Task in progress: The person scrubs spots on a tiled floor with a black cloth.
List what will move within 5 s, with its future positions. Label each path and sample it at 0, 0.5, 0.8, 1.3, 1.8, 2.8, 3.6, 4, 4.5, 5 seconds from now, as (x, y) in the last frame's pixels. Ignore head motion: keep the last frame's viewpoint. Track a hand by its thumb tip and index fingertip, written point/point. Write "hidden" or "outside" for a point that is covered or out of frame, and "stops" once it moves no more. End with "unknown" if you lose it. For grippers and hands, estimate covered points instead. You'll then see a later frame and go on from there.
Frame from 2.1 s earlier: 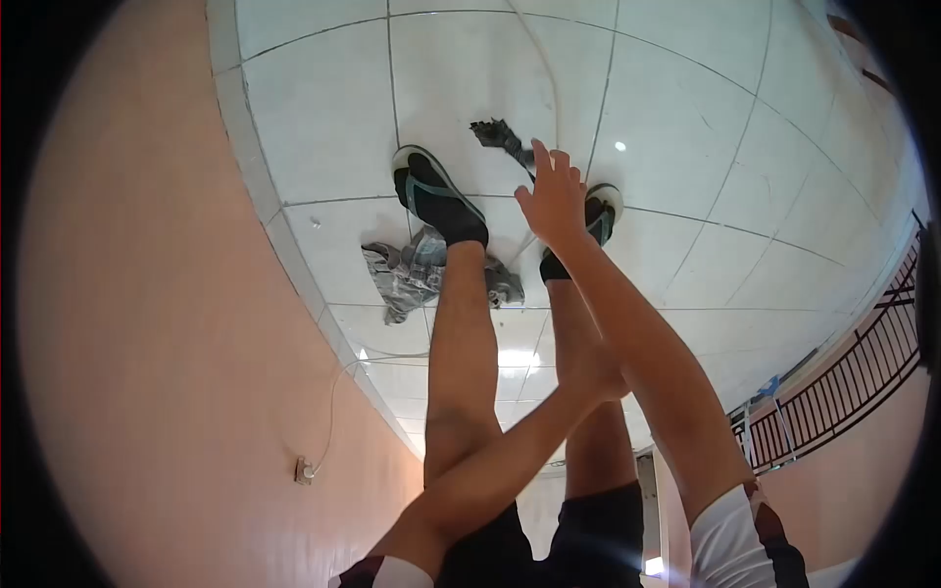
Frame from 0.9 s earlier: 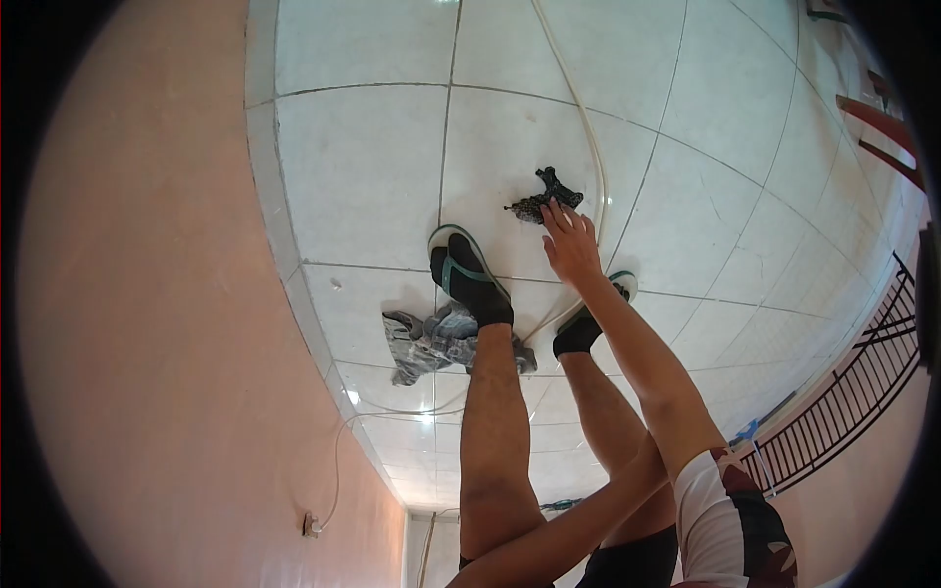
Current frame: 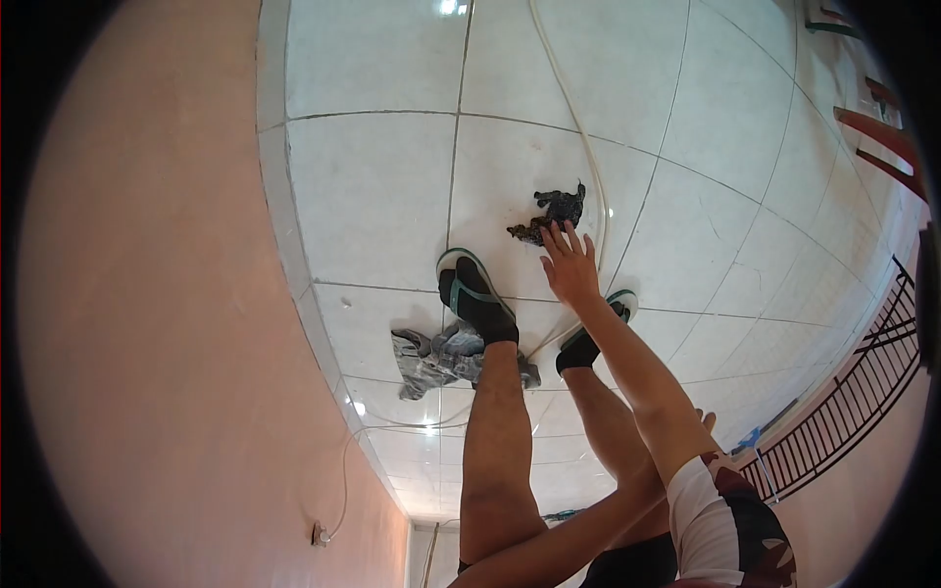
black cloth: (553, 215) (546, 169) (538, 155) (543, 167) (537, 164) (582, 203) (582, 204) (585, 221) (596, 210) (613, 193)
right hand: (544, 256)/(543, 222) (534, 214)/(536, 180) (525, 198)/(530, 164) (538, 216)/(538, 184) (537, 215)/(537, 184) (550, 216)/(582, 201) (550, 226)/(589, 205) (540, 250)/(582, 228) (556, 230)/(603, 213) (554, 211)/(605, 196)

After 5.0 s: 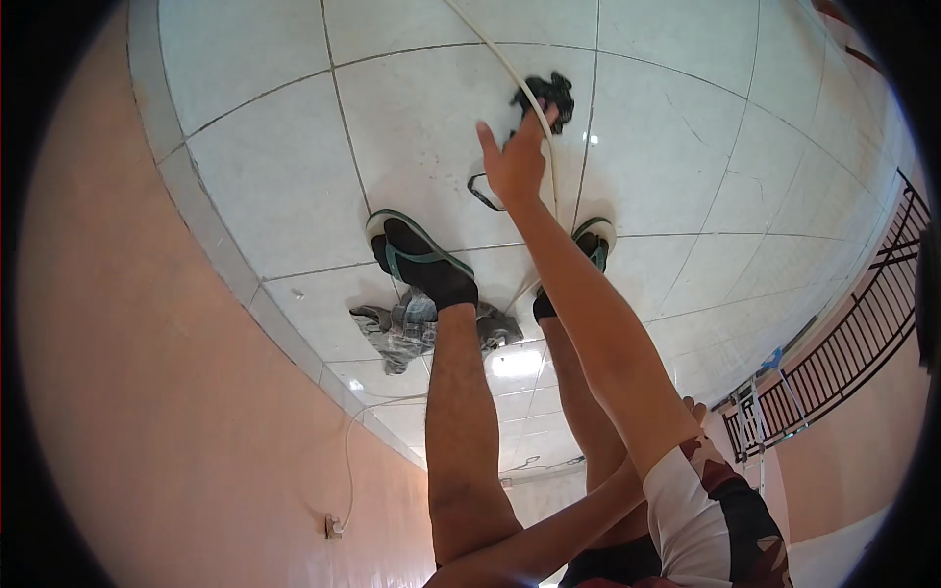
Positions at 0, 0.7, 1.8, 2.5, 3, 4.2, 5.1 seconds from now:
black cloth: (544, 103) (495, 155) (510, 150) (510, 153) (515, 179) (521, 164) (512, 159)
left hand: (691, 437)/(695, 414) (693, 427)/(694, 404) (697, 429)/(701, 400) (699, 422)/(701, 394) (701, 417)/(702, 391) (700, 407)/(703, 385) (694, 402)/(691, 379)
right hand: (475, 141)/(535, 109) (475, 196)/(515, 160) (478, 215)/(509, 170) (497, 205)/(514, 161) (499, 200)/(524, 166) (506, 182)/(530, 150) (488, 182)/(521, 141)

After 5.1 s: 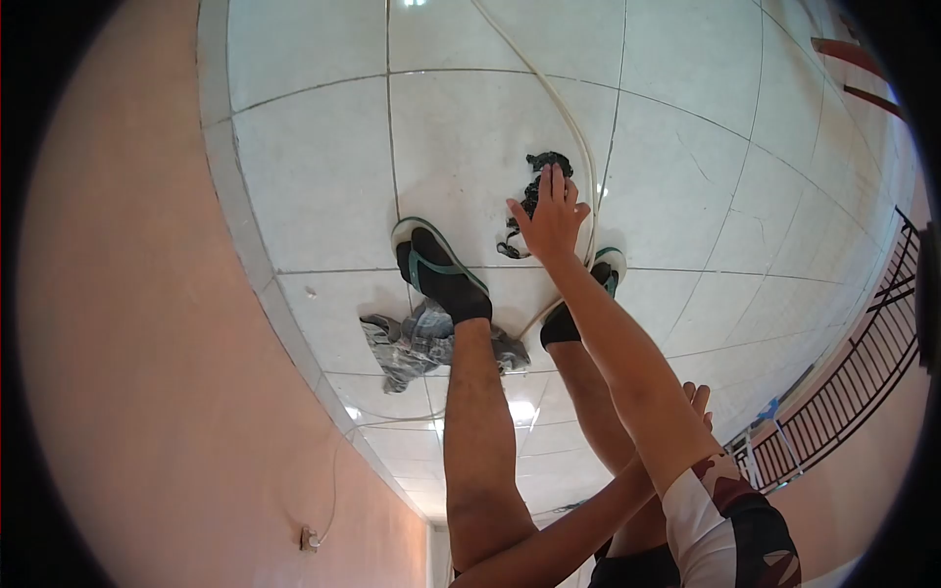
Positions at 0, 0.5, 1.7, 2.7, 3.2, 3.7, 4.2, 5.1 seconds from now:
black cloth: (540, 182) (527, 187) (470, 132) (406, 184) (398, 206) (400, 185) (405, 202) (663, 400)
left hand: (703, 415)/(700, 392) (691, 406)/(699, 398) (696, 395)/(678, 341) (698, 387)/(685, 353) (693, 375)/(679, 342) (686, 367)/(667, 337) (687, 391)/(672, 356) (598, 439)/(585, 415)
right hand: (515, 201)/(549, 167) (540, 191)/(538, 182) (472, 124)/(475, 117) (418, 177)/(411, 172) (408, 202)/(402, 195) (407, 187)/(404, 179) (413, 192)/(404, 186) (674, 407)/(687, 399)

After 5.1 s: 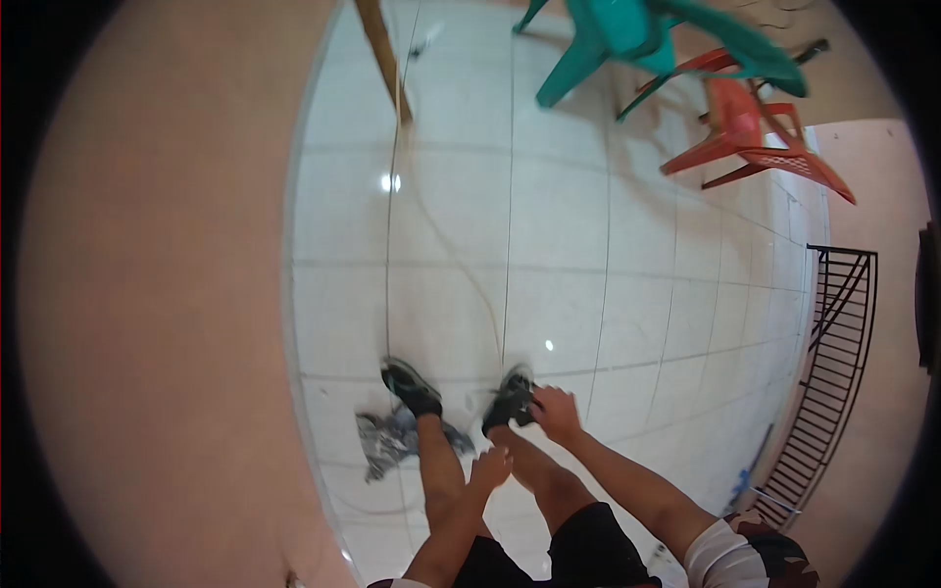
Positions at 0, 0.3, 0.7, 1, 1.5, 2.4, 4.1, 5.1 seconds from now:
black cloth: (523, 404) (665, 462) (684, 504) (582, 557) (604, 560) (656, 538) (767, 411) (815, 313)
left hand: (512, 460)/(502, 449) (455, 519)/(437, 504) (453, 497)/(430, 487) (509, 552)/(491, 544) (404, 523)/(396, 499) (538, 536)/(533, 542) (703, 248)/(691, 252) (825, 188)/(814, 182)
right hand: (531, 408)/(537, 403) (669, 461)/(674, 457) (687, 504)/(692, 510) (590, 559)/(590, 565) (611, 564)/(608, 570) (662, 539)/(662, 542) (772, 414)/(770, 416) (820, 313)/(819, 316)

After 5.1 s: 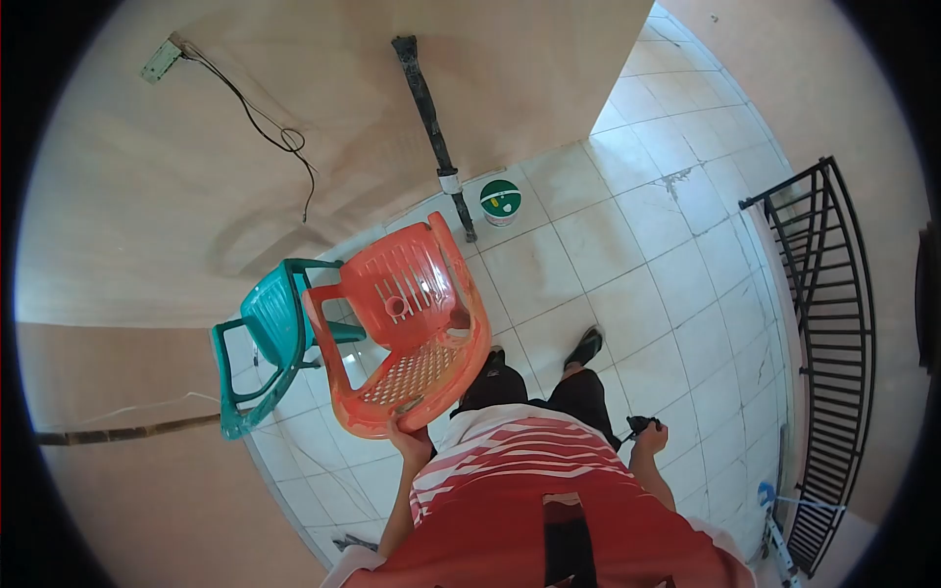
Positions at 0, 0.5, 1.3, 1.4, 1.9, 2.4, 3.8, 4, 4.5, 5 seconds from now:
black cloth: (640, 425) (706, 257) (680, 336) (672, 330) (617, 256) (602, 180) (662, 224) (672, 223) (670, 157) (666, 235)
red plastic chair: (404, 323) (419, 345) (472, 440) (477, 447) (472, 443) (465, 427) (471, 296) stops
black pole with white band: (435, 137) (435, 137) (435, 137) (435, 137) (435, 137) (435, 137) (435, 137) (435, 137) (427, 149) (461, 159)
left hand: (394, 411)/(400, 397) (419, 427)/(413, 422) (494, 536)/(484, 533) (498, 539)/(489, 537) (503, 539)/(497, 541) (509, 534)/(508, 543) (417, 213)/(419, 201) (426, 94)/(405, 85) (427, 110)/(415, 119) (470, 117)/(456, 118)
right hand: (652, 421)/(656, 421) (714, 257)/(715, 252) (688, 329)/(688, 323) (678, 322)/(679, 317) (624, 250)/(624, 243) (603, 170)/(601, 164) (668, 217)/(669, 215) (678, 214)/(679, 211) (677, 156)/(678, 153) (674, 230)/(673, 227)

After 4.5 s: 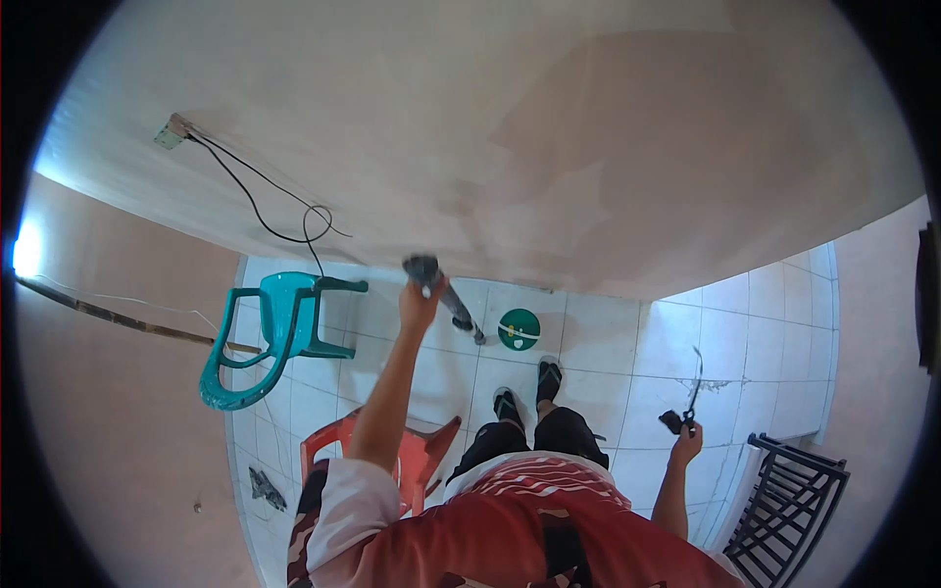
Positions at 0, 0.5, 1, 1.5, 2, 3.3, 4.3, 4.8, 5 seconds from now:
black cloth: (678, 422) (617, 480) (668, 463) (735, 464) (735, 426) (495, 367) (473, 291) stops
black pole with white band: (445, 295) (447, 348) (603, 331) (656, 292) stops
left hand: (446, 280)/(434, 278) (454, 353)/(443, 343) (649, 318)/(633, 308) (694, 271)/(676, 265) (659, 301)/(639, 274) (434, 438)/(431, 430) (403, 432)/(400, 429) stops
right hand: (684, 426)/(689, 422) (627, 480)/(630, 475) (676, 467)/(678, 467) (741, 465)/(743, 464) (743, 427)/(746, 423) (501, 360)/(497, 353) (468, 304)/(467, 287) (489, 331)/(488, 318) (498, 334)/(495, 322)

